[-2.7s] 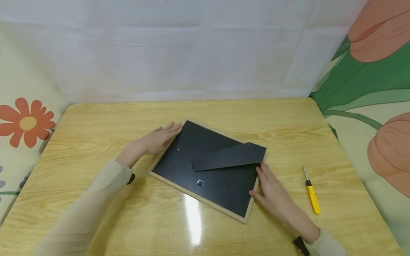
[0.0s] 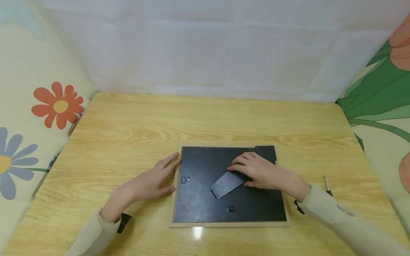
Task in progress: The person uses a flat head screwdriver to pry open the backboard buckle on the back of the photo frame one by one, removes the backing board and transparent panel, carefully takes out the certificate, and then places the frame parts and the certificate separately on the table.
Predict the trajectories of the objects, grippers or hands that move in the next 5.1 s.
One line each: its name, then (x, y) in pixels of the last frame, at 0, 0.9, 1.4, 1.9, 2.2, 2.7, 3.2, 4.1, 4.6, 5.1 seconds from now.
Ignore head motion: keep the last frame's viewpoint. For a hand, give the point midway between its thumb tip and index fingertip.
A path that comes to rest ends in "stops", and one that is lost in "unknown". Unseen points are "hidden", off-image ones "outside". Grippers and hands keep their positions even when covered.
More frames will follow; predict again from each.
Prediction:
left hand: (166, 171) (166, 171) (166, 171) (166, 181) (179, 210) (174, 194) (170, 156) (180, 195) (181, 211) (178, 177)
right hand: (222, 177) (213, 182) (213, 181) (237, 157) (251, 145) (258, 153) (266, 178) (231, 145) (226, 144) (253, 165)

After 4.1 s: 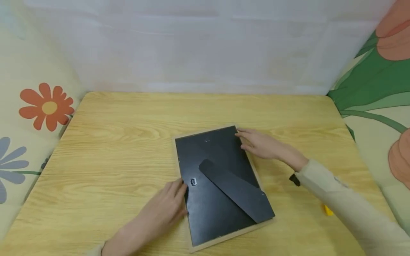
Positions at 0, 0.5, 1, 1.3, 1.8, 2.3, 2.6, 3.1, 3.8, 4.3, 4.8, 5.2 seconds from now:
black backing board with stand: (221, 183) (220, 183) (219, 183) (223, 183) (225, 184) (226, 185) (227, 185) (226, 186) (226, 185) (233, 173) stops
left hand: (174, 192) (176, 209) (172, 174) (176, 161) (186, 152) (175, 159) (167, 175) (164, 176) (162, 174) unknown
right hand: (225, 141) (220, 140) (248, 160) (257, 182) (259, 211) (258, 185) (257, 182) (237, 170) (223, 167) (229, 159) (259, 147) (262, 155)

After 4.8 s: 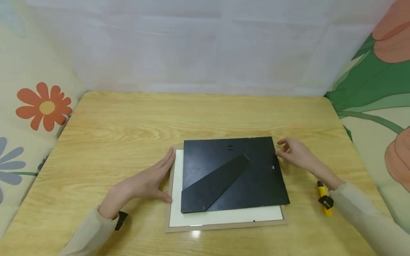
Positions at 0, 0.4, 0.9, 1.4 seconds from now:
black backing board with stand: (233, 174) (234, 173) (233, 178) (240, 163)
right hand: (259, 147) (262, 155) (266, 163) (275, 162)

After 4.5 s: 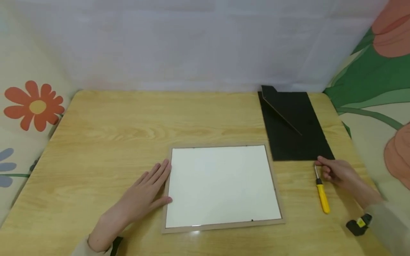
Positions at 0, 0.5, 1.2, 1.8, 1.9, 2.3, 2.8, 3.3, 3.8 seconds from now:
paper certificate with pink border: (222, 186) (222, 186) (222, 186) (224, 185) (224, 185) (224, 186) (225, 185) (227, 184) (189, 158)
right hand: (301, 159) (257, 163) (164, 200) (163, 202) (163, 201) (166, 199) (171, 192) (175, 179) (162, 166)

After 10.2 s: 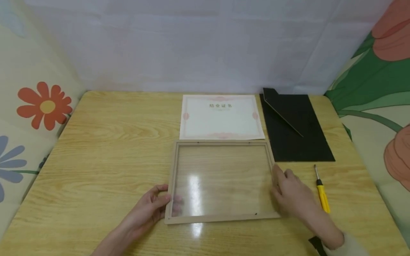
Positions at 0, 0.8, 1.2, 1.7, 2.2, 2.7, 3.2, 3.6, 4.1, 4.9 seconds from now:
transparent panel: (223, 181) (225, 180) (225, 180) (225, 181) (226, 181) (225, 180) (225, 182) (225, 187) stops
right hand: (256, 175) (167, 208) (170, 207) (170, 209) (171, 208) (172, 208) (171, 217) (169, 223) (256, 198) (266, 199)

